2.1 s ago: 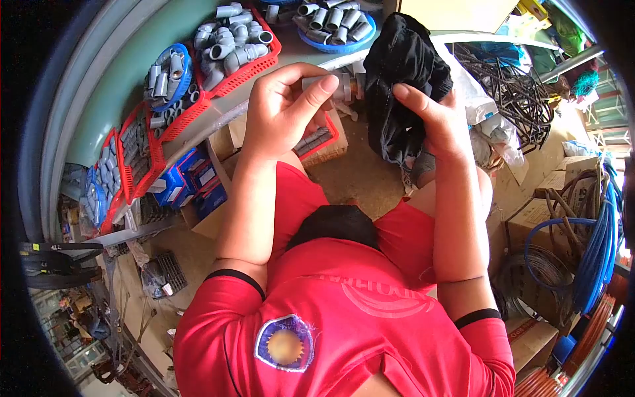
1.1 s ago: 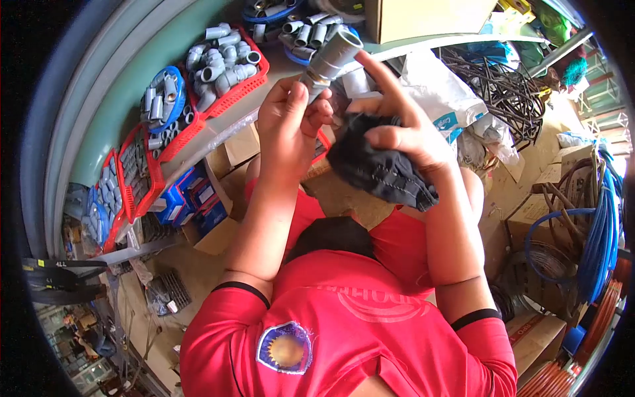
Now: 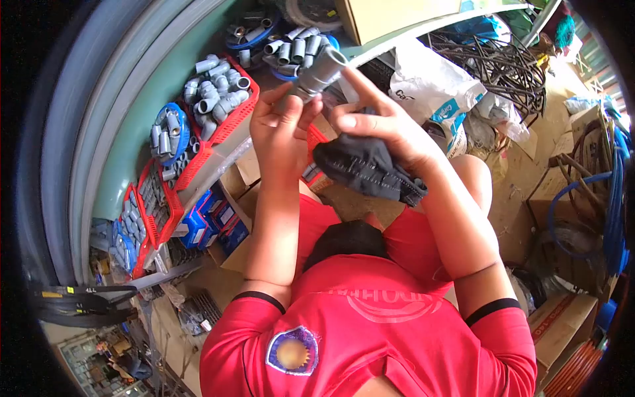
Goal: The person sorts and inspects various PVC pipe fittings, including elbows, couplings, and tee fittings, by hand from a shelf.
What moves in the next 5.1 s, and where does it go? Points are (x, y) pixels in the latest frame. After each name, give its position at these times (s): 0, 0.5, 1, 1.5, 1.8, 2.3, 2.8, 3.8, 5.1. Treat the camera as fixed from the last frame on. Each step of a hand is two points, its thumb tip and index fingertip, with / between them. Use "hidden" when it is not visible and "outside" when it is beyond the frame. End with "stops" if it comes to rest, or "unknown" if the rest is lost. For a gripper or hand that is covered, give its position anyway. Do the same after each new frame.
black cloth: (365, 169) (345, 178) (347, 154) (358, 155) (366, 157) (376, 91) (377, 84) (350, 129) (372, 85)
gray PVC coupling: (316, 75) (303, 69) (346, 82) (347, 92) (350, 92) (330, 85) (311, 78) hidden (332, 119)
left hand: (289, 96)/(286, 87) (289, 87)/(290, 82) (322, 97)/(324, 84) (333, 115)/(328, 92) (337, 111)/(332, 91) (368, 113)/(355, 80) (320, 95)/(316, 76) (319, 122)/(304, 104) (335, 132)/(337, 118)
right hand: (343, 123)/(332, 77) (317, 131)/(312, 92) (324, 107)/(321, 83) (338, 100)/(336, 102) (351, 92)/(344, 94) (353, 98)/(382, 37) (360, 60)/(356, 38) (323, 92)/(321, 105) (366, 37)/(363, 45)

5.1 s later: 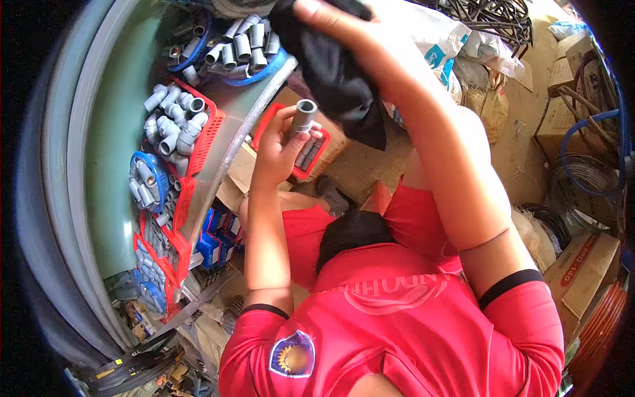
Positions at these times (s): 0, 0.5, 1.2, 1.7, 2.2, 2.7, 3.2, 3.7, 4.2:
black cloth: (332, 74) (341, 55) (338, 47) (317, 26) (296, 41) (282, 73) (247, 60) (252, 39) (206, 139)
gray PVC coupling: (302, 120) (293, 148) (298, 149) (295, 153) (295, 153) (295, 153) (295, 153) (295, 153) hidden
gray PVC coupling: hidden hidden hidden hidden hidden hidden (159, 247) (140, 263) hidden
left hand: (310, 132)/(308, 113) (295, 153)/(287, 143) (299, 151)/(296, 143) (285, 147)/(288, 132) (184, 228)/(183, 216) (163, 252)/(155, 246) (165, 251)/(155, 244) (145, 263)/(136, 260) (217, 153)/(242, 159)
right hand: (300, 15)/(305, 23) outside/(326, 9) outside/(328, 19) outside outside (283, 45)/(268, 50) (269, 14)/(222, 28) outside/(224, 1) (197, 158)/(204, 117)

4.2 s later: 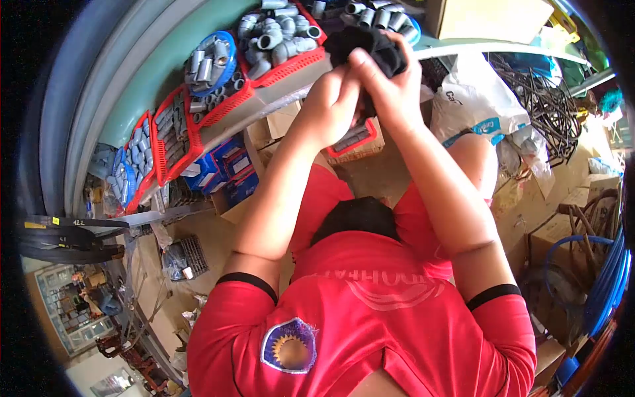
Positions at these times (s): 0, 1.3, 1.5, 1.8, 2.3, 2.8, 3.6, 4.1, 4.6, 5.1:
black cloth: (365, 52) (453, 62) (464, 66) (467, 75) (446, 66) (419, 109) (458, 90) (470, 97) (482, 103) (505, 110)
gray PVC coupling: hidden (444, 74) (444, 74) (439, 78) (390, 46) (408, 59) (434, 95) (442, 92) (406, 96) (335, 112)
left hand: (359, 68)/(365, 90) (441, 104)/(436, 87) (441, 110)/(438, 90) (436, 108)/(441, 94) (407, 63)/(403, 51) (415, 71)/(417, 45) (431, 107)/(423, 97) (434, 102)/(430, 93) (403, 108)/(398, 97) (334, 118)/(331, 111)
right hand: (353, 56)/(371, 38) (494, 44)/(463, 36) (508, 61)/(473, 38) (504, 60)/(473, 39) (465, 54)/(452, 28) (423, 50)/(417, 56) (504, 62)/(464, 48) (513, 72)/(482, 49) (514, 66)/(494, 54) (485, 74)/(496, 69)

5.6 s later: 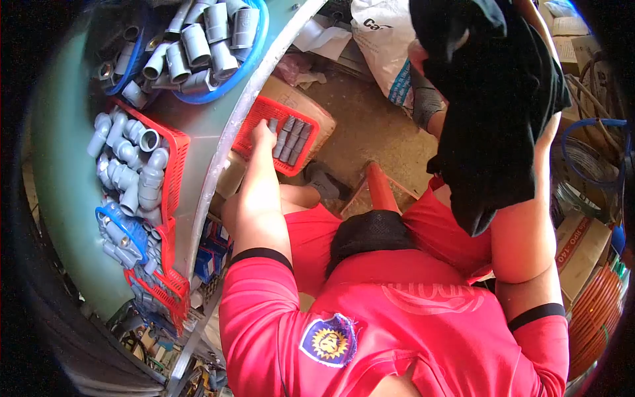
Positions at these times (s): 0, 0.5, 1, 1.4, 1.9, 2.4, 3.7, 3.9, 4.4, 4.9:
black cloth: (491, 109) (465, 103) (457, 108) (451, 106) (387, 94) (406, 95) (247, 323) (330, 233) (304, 231) (381, 231)
gray PVC coupling: hidden hidden hidden hidden hidden hidden hidden (322, 232) (253, 262) (285, 202)
left hand: (274, 133)/(267, 123) (276, 142)/(272, 130) (277, 138)/(272, 129) (276, 138)/(271, 130) (269, 131)/(266, 123) (170, 277)/(166, 268) (294, 266)/(323, 226) (300, 239)/(306, 201) (203, 260)/(232, 237) (253, 222)/(258, 197)
right hand: (477, 33)/outside (489, 9)/outside outside outside outside outside (285, 360)/(301, 265) (457, 189)/(343, 139) (302, 269)/(282, 211) (494, 163)/(374, 142)

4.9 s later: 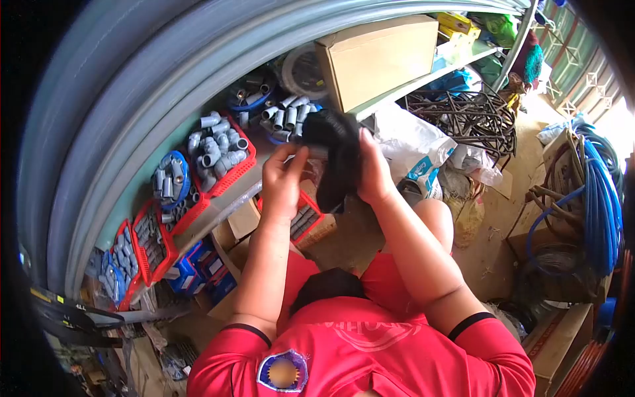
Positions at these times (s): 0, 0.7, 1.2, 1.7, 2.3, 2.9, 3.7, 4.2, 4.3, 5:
black cloth: (335, 154) (330, 171) (320, 173) (341, 151) (321, 160) (354, 157) (382, 152) (382, 151) (382, 151) (375, 149)
gray PVC coupling: (314, 153) hidden hidden (324, 160) (320, 170) (316, 177) (298, 206) (298, 203) (298, 205) (288, 216)
left hand: (303, 152)/(307, 149) (329, 183)/(327, 172) (298, 158)/(293, 158) (332, 166)/(321, 144) (298, 152)/(311, 150) (316, 183)/(320, 167) (301, 204)/(298, 200) (303, 202)/(301, 201) (302, 200)/(299, 203) (295, 198)/(294, 202)
right hand: (355, 132)/(337, 131) (330, 149)/(327, 159) (315, 154)/(309, 145) (353, 131)/(343, 123) (315, 178)/(318, 152) (375, 117)/(360, 123) (412, 116)/(395, 114) (413, 117)/(396, 113) (412, 116)/(394, 114) (406, 110)/(386, 109)

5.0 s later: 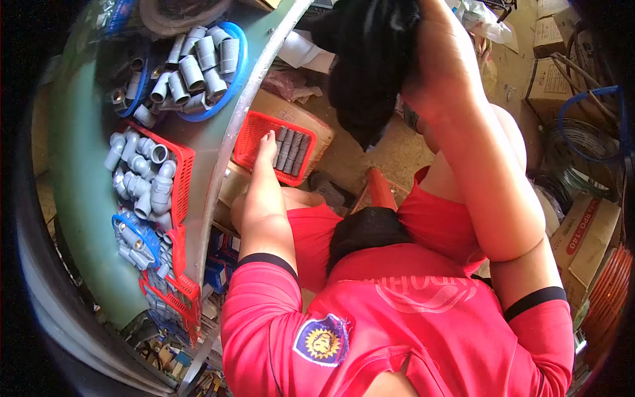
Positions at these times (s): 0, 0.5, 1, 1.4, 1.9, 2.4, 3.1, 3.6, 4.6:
black cloth: (369, 65) (355, 72) (332, 64) (330, 66) (325, 62) (180, 157) (282, 207) (244, 149) (267, 179)
gray PVC coupling: (275, 152) (276, 149) (276, 150) (276, 151) (276, 153) (271, 173) (258, 238) (258, 238) hidden
gray PVC coupling: hidden hidden hidden hidden hidden hidden (163, 281) (164, 307) (225, 181)
left hand: (271, 130)/(273, 132) (272, 135)/(277, 135) (272, 134)/(278, 135) (271, 135)/(276, 139) (269, 135)/(271, 139) (279, 204)/(278, 184) (165, 275)/(166, 276) (168, 316)/(155, 303) (233, 175)/(214, 159)
right hand: outside outside/(344, 5) outside outside/(325, 0) outside (145, 96)/(144, 83) (293, 192)/(257, 134) (260, 58)/(190, 95) (183, 160)/(213, 117)

